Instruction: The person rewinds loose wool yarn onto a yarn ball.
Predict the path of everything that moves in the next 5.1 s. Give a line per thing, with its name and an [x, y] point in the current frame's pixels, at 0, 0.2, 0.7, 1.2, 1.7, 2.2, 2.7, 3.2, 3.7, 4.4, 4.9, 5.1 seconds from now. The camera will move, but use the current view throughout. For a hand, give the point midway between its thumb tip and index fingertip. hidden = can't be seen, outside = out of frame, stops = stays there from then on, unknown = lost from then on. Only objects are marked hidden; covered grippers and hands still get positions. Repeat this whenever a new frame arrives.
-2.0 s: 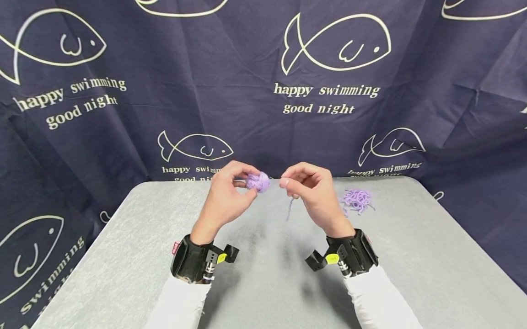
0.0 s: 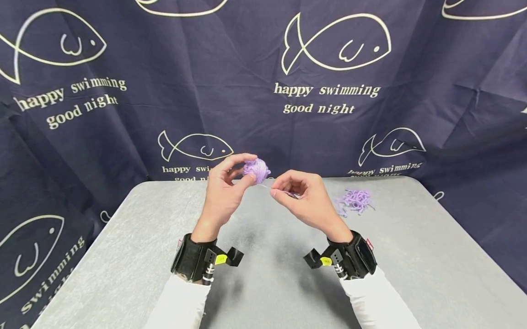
purple yarn ball: [256, 170] [257, 173] [263, 183] [278, 204] [272, 182] [260, 164] [263, 187] [279, 210] [268, 174] [260, 175] [279, 208] [281, 209]
left hand: [252, 169] [256, 174] [263, 182] [273, 205] [263, 184] [255, 167] [260, 189] [273, 213] [259, 177] [258, 177] [273, 211] [271, 213]
right hand: [270, 192] [271, 190] [280, 183] [290, 172] [283, 178] [274, 186] [276, 183] [286, 172] [275, 187] [273, 189] [289, 175] [287, 176]

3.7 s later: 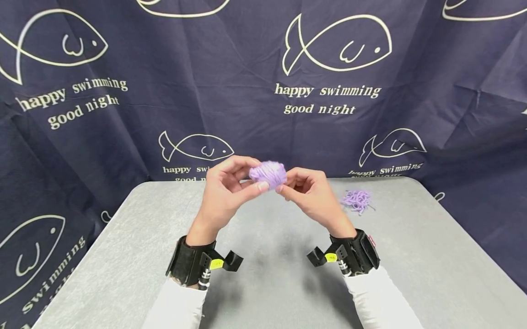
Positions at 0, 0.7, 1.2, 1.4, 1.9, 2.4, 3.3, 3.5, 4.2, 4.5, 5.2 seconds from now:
purple yarn ball: [269, 175] [261, 175] [280, 208] [282, 209] [265, 175] [251, 164] [277, 202] [271, 184] [253, 171] [265, 190] [279, 207]
left hand: [260, 178] [258, 178] [273, 211] [272, 214] [260, 179] [252, 165] [272, 203] [265, 187] [252, 173] [264, 194] [274, 211]
right hand: [276, 188] [274, 190] [289, 175] [287, 177] [279, 186] [271, 195] [289, 174] [283, 180] [274, 190] [281, 182] [303, 164]

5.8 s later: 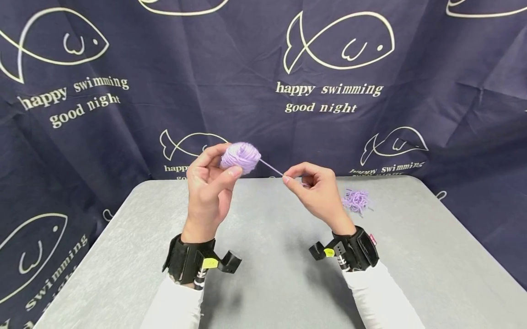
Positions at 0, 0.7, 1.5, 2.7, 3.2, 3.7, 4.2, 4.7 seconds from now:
purple yarn ball: [241, 158] [253, 164] [285, 213] [269, 186] [282, 211] [267, 187] [242, 161] [256, 173]
loose purple yarn tangle: [357, 200] [357, 200] [357, 200] [357, 200] [357, 200] [357, 200] [349, 207] [344, 214]
left hand: [231, 161] [252, 166] [279, 216] [269, 189] [277, 214] [259, 188] [232, 161] [253, 175]
right hand: [282, 178] [277, 194] [296, 167] [282, 180] [303, 165] [290, 171] [274, 191] [271, 198]

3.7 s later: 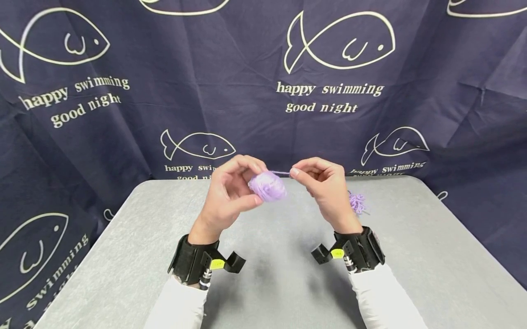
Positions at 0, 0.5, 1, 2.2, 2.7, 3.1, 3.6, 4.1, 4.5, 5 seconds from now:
purple yarn ball: [268, 186] [243, 161] [256, 173] [269, 186] [243, 160] [255, 172] [275, 203] [274, 212] [255, 169] [246, 159]
loose purple yarn tangle: [355, 203] [350, 207] [345, 213] [323, 225] [315, 232] [314, 233] [305, 244] [307, 239] [302, 242] [299, 244]
left hand: [259, 188] [232, 161] [253, 175] [262, 190] [238, 165] [251, 175] [272, 209] [268, 213] [243, 175] [242, 164]
right hand: [290, 171] [275, 191] [272, 198] [286, 175] [273, 192] [272, 195] [291, 176] [297, 169] [276, 186] [268, 197]

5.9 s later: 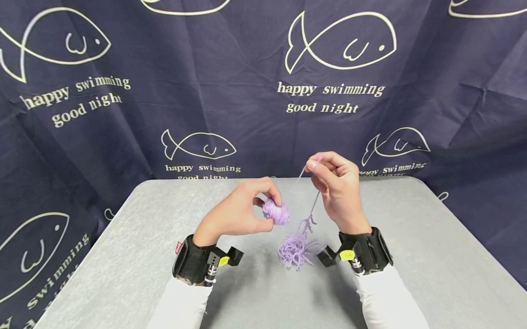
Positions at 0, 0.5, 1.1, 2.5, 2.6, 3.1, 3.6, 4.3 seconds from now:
purple yarn ball: [276, 212] [271, 202] [249, 160] [282, 214] [280, 210] [260, 168] [258, 168] [278, 222]
left hand: [272, 216] [262, 205] [240, 166] [275, 217] [273, 211] [251, 174] [255, 173] [272, 223]
right hand: [309, 165] [295, 169] [270, 198] [300, 165] [297, 167] [271, 197] [270, 197] [309, 163]

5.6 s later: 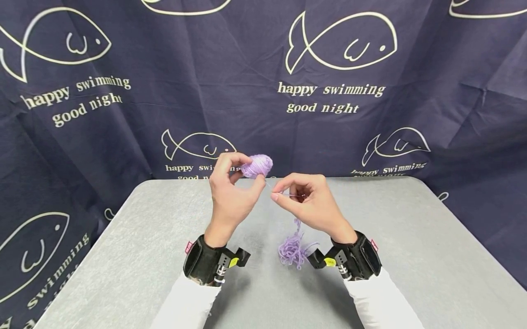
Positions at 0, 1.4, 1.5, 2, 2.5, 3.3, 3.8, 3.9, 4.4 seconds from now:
purple yarn ball: [257, 166] [262, 169] [258, 165] [262, 176] [279, 210] [260, 171] [248, 159] [249, 160] [256, 169]
left hand: [252, 170] [251, 173] [249, 169] [259, 180] [272, 213] [251, 170] [244, 158] [244, 158] [255, 169]
right hand: [271, 196] [278, 188] [274, 194] [274, 194] [297, 170] [282, 180] [274, 190] [273, 192] [281, 186]

